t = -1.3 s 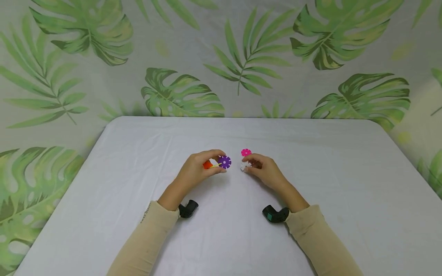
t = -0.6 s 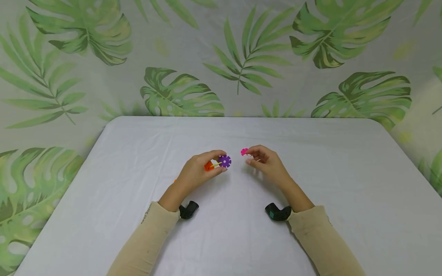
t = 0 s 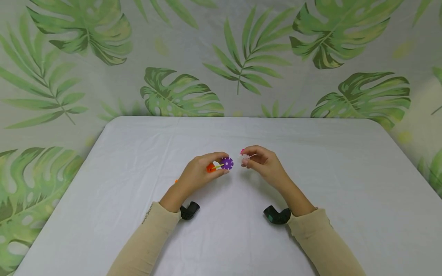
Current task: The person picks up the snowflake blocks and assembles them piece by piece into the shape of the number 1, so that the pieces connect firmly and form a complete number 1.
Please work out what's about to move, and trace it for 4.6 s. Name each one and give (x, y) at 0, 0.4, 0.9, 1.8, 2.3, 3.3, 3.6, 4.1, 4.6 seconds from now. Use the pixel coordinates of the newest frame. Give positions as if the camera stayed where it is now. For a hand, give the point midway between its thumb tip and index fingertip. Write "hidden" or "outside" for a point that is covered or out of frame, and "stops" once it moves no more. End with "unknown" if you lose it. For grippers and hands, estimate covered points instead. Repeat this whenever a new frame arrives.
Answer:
white snowflake block: (244, 160) (241, 162) (239, 162) (236, 163) (236, 163) (235, 164) (235, 165) (234, 166) (232, 167)
right hand: (246, 158) (244, 160) (242, 162) (242, 166) stops

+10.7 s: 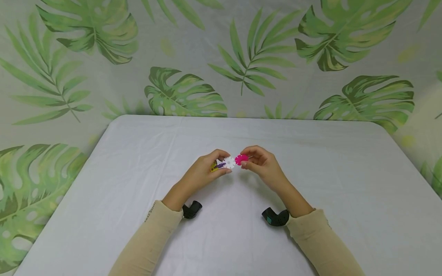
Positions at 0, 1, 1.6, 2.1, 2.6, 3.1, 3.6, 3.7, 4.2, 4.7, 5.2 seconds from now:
multicolored snowflake block chain: (215, 166) (216, 167) (217, 167) (218, 169) (219, 170) (220, 171) (223, 178) (223, 178) (234, 184) (248, 192) (247, 193)
white snowflake block: (230, 163) (231, 165) (231, 166) (232, 167) (233, 168) (235, 166) (241, 161) (242, 161) (248, 160) (253, 161) (250, 165)
pink snowflake block: (242, 159) (241, 161) (241, 163) (241, 164) (242, 165) (244, 162) (250, 155) (250, 155) (253, 151) (255, 152) (251, 156)
left hand: (233, 164) (234, 166) (235, 167) (236, 168) (237, 169) (239, 167) (236, 167) (236, 167) (242, 170) (249, 173) (248, 173)
right hand: (244, 159) (246, 162) (246, 164) (247, 165) (246, 166) (249, 162) (255, 156) (255, 155) (258, 150) (260, 148) (256, 152)

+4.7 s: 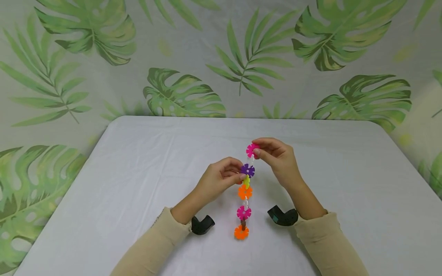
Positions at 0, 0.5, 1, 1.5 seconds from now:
white snowflake block: (251, 160) (248, 165) (246, 167) (245, 173)
pink snowflake block: (253, 151) (250, 156) (247, 159) (245, 164)
right hand: (257, 148) (254, 152) (252, 155) (249, 161)

